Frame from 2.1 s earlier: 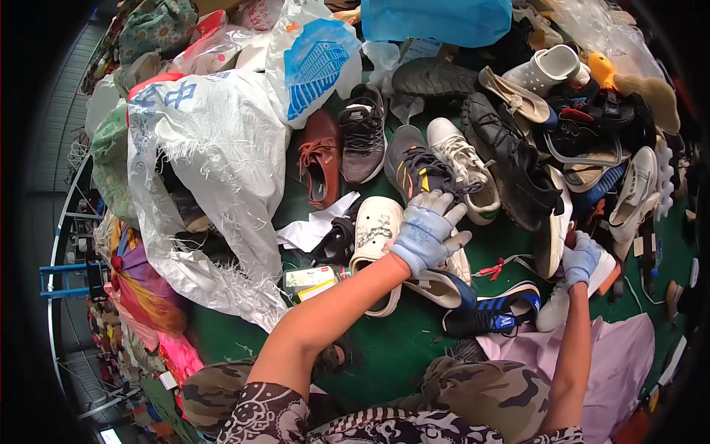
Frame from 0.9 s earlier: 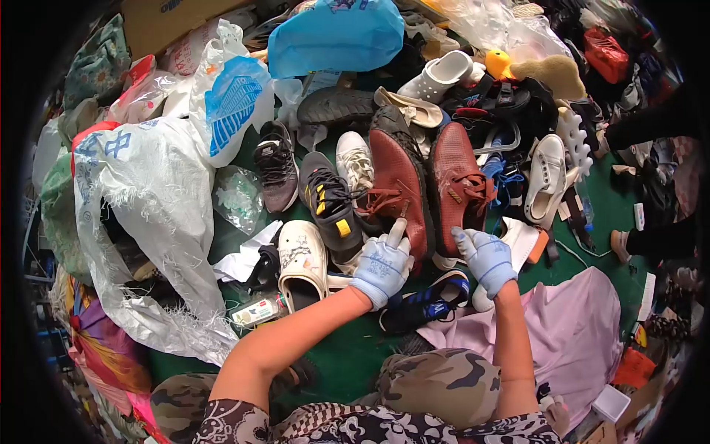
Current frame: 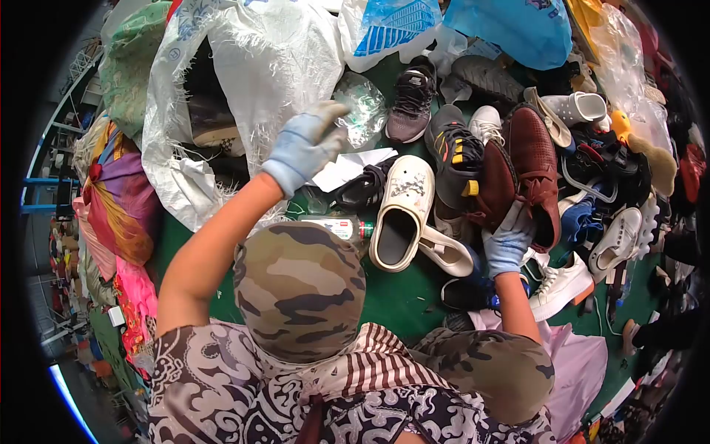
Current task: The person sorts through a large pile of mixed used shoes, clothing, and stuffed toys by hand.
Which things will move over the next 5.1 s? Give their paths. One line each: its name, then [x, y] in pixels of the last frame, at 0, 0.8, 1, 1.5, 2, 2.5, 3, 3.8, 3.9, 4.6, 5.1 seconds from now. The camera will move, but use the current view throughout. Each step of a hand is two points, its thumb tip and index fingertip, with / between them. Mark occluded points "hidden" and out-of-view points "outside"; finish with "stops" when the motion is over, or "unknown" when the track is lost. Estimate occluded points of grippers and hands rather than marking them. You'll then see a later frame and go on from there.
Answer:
reddish-brown leather shoe: [494, 183] [329, 75] hidden hidden hidden hidden hidden hidden hidden hidden hidden
reddish-brown leather shoe: [536, 174] [395, 104] [176, 130] hidden hidden hidden hidden hidden hidden hidden hidden
white woven sack with blue print: [250, 89] [261, 102] [191, 147] [257, 74] [264, 76] [375, 68] stops
plain white leather sneaker: [560, 289] [560, 289] [560, 289] [560, 289] [561, 294] [571, 325] [562, 320] stops
white sneaker with green heel: [486, 127] [486, 127] [486, 127] [486, 127] [486, 127] [486, 127] [486, 127] [486, 127] [486, 127] [486, 153] [488, 168]
off-white canvas sneaker: [546, 225] [546, 225] [546, 225] [546, 225] [546, 225] [546, 225] [546, 225] [546, 225] [546, 225] [538, 231] [550, 262]
left hand: [343, 140]/[350, 118] [181, 164]/[175, 161] [122, 193]/[126, 182] [216, 130]/[214, 117] [215, 120]/[212, 107] [500, 217]/[518, 206] [477, 239]/[490, 231] [471, 236]/[481, 228] [469, 235]/[478, 226] [482, 201]/[488, 184] [485, 214]/[488, 200]
right hand: [487, 225]/[524, 198] [424, 92]/[411, 62] [190, 113]/[190, 94] [301, 143]/[297, 135] [562, 282]/[592, 279] [572, 335]/[570, 320] [557, 330]/[548, 321] [535, 238]/[544, 236] [538, 242]/[544, 241] [552, 238]/[548, 231] [547, 287]/[550, 281]

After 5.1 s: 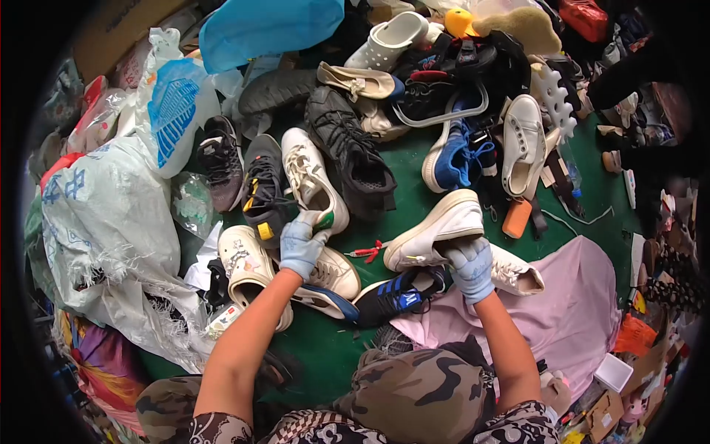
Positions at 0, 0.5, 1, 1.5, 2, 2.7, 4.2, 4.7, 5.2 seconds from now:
white sneaker with green heel: [313, 181] [295, 139] [329, 169] stops
off-white canvas sneaker: [435, 231] [381, 222] [359, 202] [366, 206] [364, 201] [364, 210] [365, 199] stops
blue knit sneaker: [454, 152] [454, 152] [461, 146] [415, 154] stops
white sneaker with dark eyelets: [522, 147] [522, 147] [522, 147] [522, 147] [517, 144] [584, 213] [564, 220] stops
tan lace-up boot: hidden hidden hidden hidden hidden [516, 135] [516, 135] [510, 124] [477, 172]
left hand: [328, 232]/[322, 217] [349, 224]/[336, 209] [350, 245]/[348, 231] [372, 228]/[356, 219] [372, 234]/[352, 218] [373, 233]/[354, 220] [372, 233]/[353, 219] [365, 237]/[350, 220] [367, 237]/[349, 221]
right hand: [451, 258]/[447, 251] [360, 243]/[362, 236] [437, 190]/[442, 171] [411, 191]/[420, 174] [505, 180]/[533, 180] [575, 236]/[568, 232] [543, 241]/[548, 226] [495, 134]/[509, 124] [515, 169]/[525, 161]

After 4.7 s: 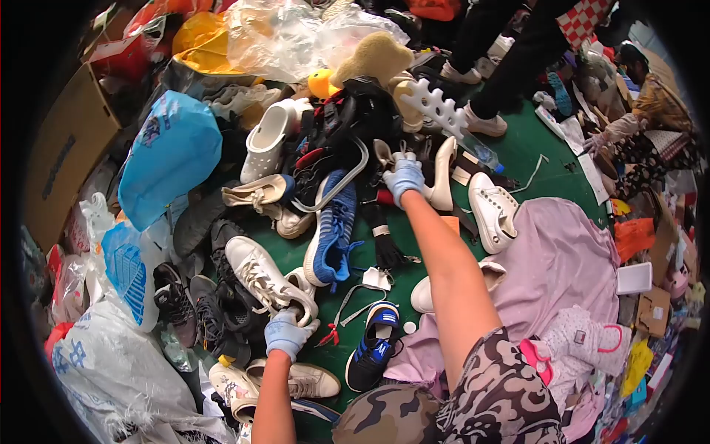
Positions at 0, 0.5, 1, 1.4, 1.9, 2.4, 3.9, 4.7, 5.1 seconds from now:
white sneaker with green heel: [267, 280] [268, 279] [267, 279] [270, 276] [271, 274] [271, 271] [161, 231] [186, 259] [186, 259]
off-white canvas sneaker: [301, 291] [300, 292] [299, 302] [299, 312] [303, 294] [305, 288] [292, 314] stops
tan lace-up boot: [397, 158] [384, 222] [384, 222] [383, 219] [417, 221] stops
cream heeled pump: [443, 174] [442, 164] [446, 186] [448, 193] stops
black sneaker with red accents: [318, 172] [318, 172] [318, 172] [318, 172] [318, 172] [347, 192] [352, 224] [332, 237] [332, 237]
tan plush toy: [373, 61] [373, 61] [373, 61] [373, 61] [373, 61] [373, 61] [373, 61] [373, 61] [367, 112]
left hand: [317, 324]/[301, 315] [320, 323]/[301, 315] [321, 321]/[300, 309] [320, 320]/[299, 311] [315, 322]/[301, 308] [315, 324]/[300, 310] [154, 298]/[143, 272] outside outside
right hand: [387, 176]/[397, 159] [417, 198]/[424, 184] [435, 209]/[439, 190] [385, 244]/[381, 228] [331, 183]/[319, 149] [343, 214]/[342, 200] [291, 256]/[296, 239] [302, 149]/[311, 114] [353, 142]/[375, 110]

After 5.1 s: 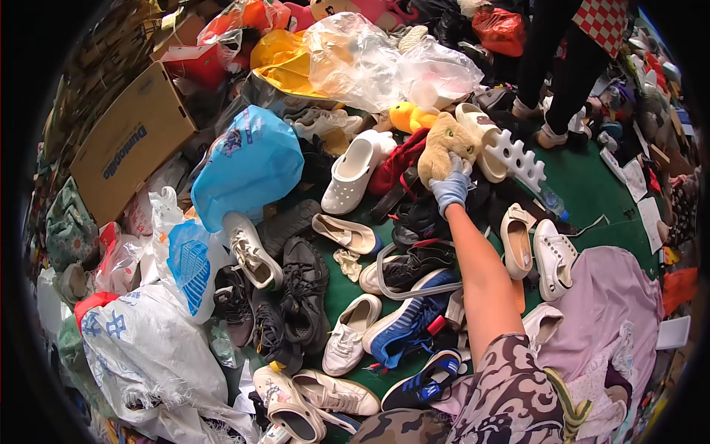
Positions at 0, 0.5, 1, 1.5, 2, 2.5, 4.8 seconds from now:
blue knit sneaker: [408, 322] [408, 322] [408, 322] [408, 322] [377, 263] [357, 234] [357, 234]
tan lace-up boot: [483, 263] [483, 263] [477, 294] [470, 303] [470, 303] [457, 271] [453, 279]
tan plush toy: [447, 152] [236, 257] [216, 313] [216, 313] [216, 313] [216, 293] [210, 298]
black sneaker with blue stripes: [423, 381] [423, 381] [423, 381] [423, 381] [359, 323] [335, 286] [335, 286]
cream clog with charms: [288, 405] [288, 405] [288, 405] [288, 405] [280, 338] [237, 285] [237, 285]
blue plush toy: hidden hidden hidden hidden [644, 297] [644, 297] outside
left hand: outside/[236, 443] [250, 441]/[251, 435] [262, 435]/[265, 429] [301, 440]/[271, 420] [287, 349]/[266, 345] [214, 293]/[208, 279] outside
right hand: [433, 181]/[456, 152] [359, 209]/[363, 178] [484, 269]/[488, 255] [441, 410]/[469, 380] [355, 302]/[381, 272] [463, 274]/[447, 256] outside

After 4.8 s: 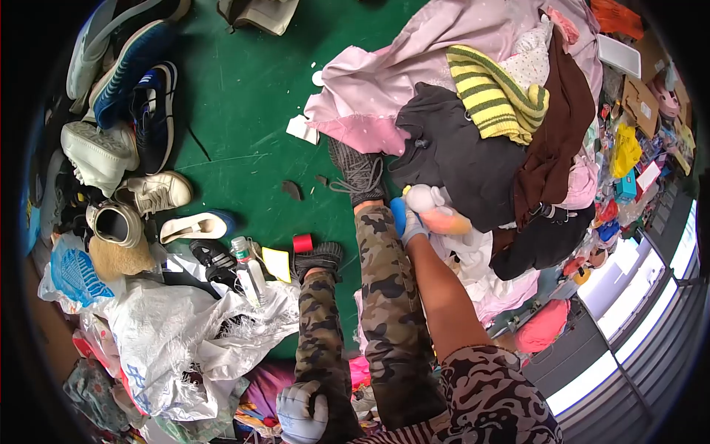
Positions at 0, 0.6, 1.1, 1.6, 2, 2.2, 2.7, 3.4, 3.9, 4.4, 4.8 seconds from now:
blue plush toy: [398, 215] [585, 324] [634, 341] hidden hidden hidden hidden hidden hidden hidden hidden
left hand: [324, 399]/[319, 387] [342, 425]/[327, 414] outside outside unknown
right hand: [395, 209]/[403, 200] [581, 313]/[588, 304] [591, 374]/[583, 362] [624, 326]/[617, 311] unknown

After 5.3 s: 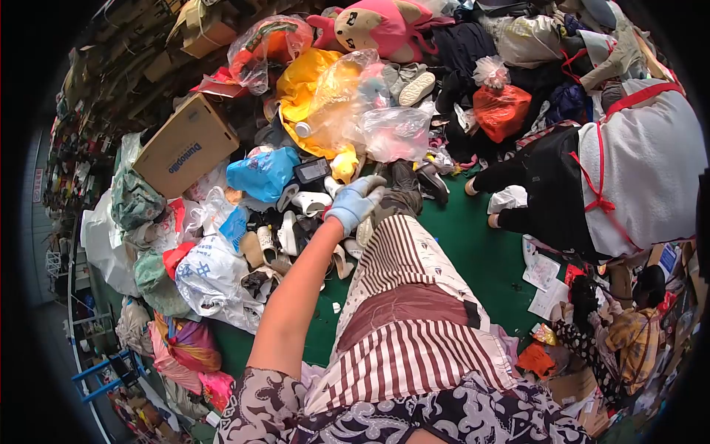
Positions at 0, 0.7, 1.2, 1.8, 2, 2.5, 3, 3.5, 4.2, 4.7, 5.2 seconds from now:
yellow rubber toy: [345, 165] [345, 165] [345, 165] [345, 165] [345, 165] [342, 156] [351, 178] [431, 202] [417, 218] [419, 225] [416, 231]
translucent plastic bag with red print: [395, 133] [395, 133] [395, 133] [395, 133] [395, 133] [395, 133] [395, 133] [395, 133] [333, 118] [379, 195] hidden
large clear plastic bag: [342, 100] [342, 100] [342, 100] [342, 100] [342, 100] [342, 100] [342, 100] [342, 100] [342, 100] [342, 100] [362, 111]
left hand: [379, 193]/[379, 187] [375, 228]/[376, 231] [365, 207]/[362, 201] [333, 182]/[333, 182] [350, 168]/[346, 170] [348, 156]/[333, 151] [353, 180]/[344, 171] [412, 143]/[411, 127] [336, 90]/[333, 90] [392, 164]/[395, 163] [335, 110]/[327, 104]
right hand: [483, 344]/[482, 341] [495, 274]/[494, 274] [489, 216]/[487, 218] [400, 224]/[417, 224] [396, 233]/[416, 227] [403, 238]/[416, 232] [405, 230]/[419, 228] [436, 184]/[444, 185] [421, 200]/[433, 200] [421, 209]/[433, 206] [418, 211]/[430, 208]

